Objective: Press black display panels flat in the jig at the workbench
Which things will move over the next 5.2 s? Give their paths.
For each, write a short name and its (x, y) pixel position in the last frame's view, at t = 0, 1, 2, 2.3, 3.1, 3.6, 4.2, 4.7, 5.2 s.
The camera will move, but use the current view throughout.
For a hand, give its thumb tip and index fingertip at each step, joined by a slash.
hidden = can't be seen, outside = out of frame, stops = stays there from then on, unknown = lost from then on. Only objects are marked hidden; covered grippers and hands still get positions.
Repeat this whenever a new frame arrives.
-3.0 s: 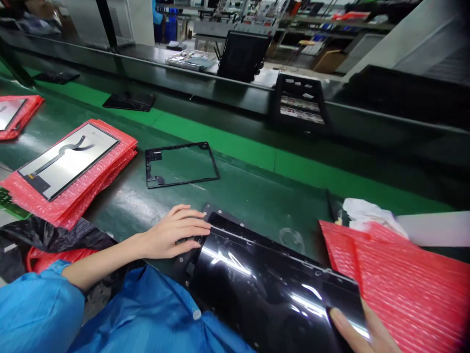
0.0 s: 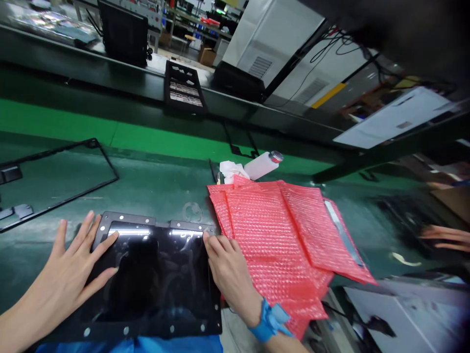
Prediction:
black display panel: (153, 275) (149, 280) (146, 271) (150, 271) (157, 286) (155, 297) (131, 156) (101, 111) (94, 110)
black plastic bezel frame: (241, 140) (241, 140) (241, 140) (241, 140) (241, 140) (241, 140) (241, 140) (241, 140) (215, 125)
left hand: (113, 266)/(119, 233) (118, 266)/(118, 226) (78, 302)/(97, 262) (91, 298)/(104, 261) (106, 343)/(91, 264) (105, 327)/(97, 268) (68, 149)/(70, 151) (100, 90)/(90, 83) (200, 133)/(194, 126)
right hand: (213, 251)/(202, 234) (211, 231)/(210, 226) (205, 314)/(217, 272) (218, 308)/(215, 278) (173, 246)/(159, 233) (174, 241)/(169, 223) (255, 241)/(249, 221) unknown

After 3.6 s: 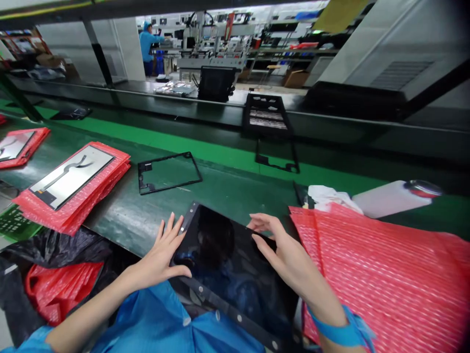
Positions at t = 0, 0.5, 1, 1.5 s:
black display panel: (231, 270) (230, 157) (204, 131) (200, 130)
black plastic bezel frame: (277, 154) (277, 154) (277, 154) (285, 140)
left hand: (191, 270)/(191, 229) (194, 149)/(191, 152) (206, 118)/(199, 115) (288, 151)/(280, 144)
right hand: (255, 232)/(251, 216) (365, 244)/(356, 224) unknown

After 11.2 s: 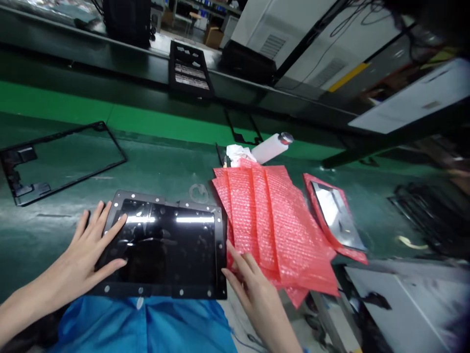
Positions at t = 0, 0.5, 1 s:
black display panel: (163, 245) (160, 246) (167, 254)
left hand: (121, 250)/(126, 216) (105, 266)/(118, 230) (128, 283)/(110, 232)
right hand: (227, 269)/(223, 242) (212, 277)/(224, 236) (194, 233)/(192, 207)

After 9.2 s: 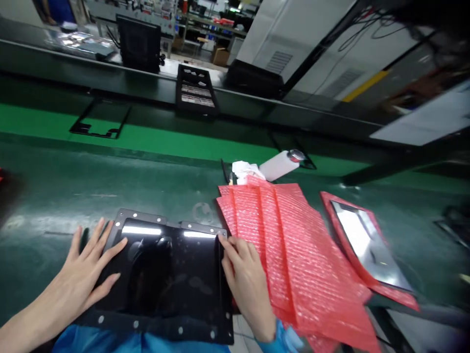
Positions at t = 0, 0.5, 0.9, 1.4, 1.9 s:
black display panel with silver back: (165, 275) (163, 271) (162, 274) (159, 267) (161, 268)
left hand: (116, 267)/(127, 239) (118, 262)/(129, 236) (115, 268)/(125, 237) (99, 287)/(116, 249) (109, 288)/(118, 248)
right hand: (229, 252)/(220, 235) (222, 254)/(214, 230) (230, 304)/(212, 276) (221, 311)/(230, 267) (226, 299)/(228, 273)

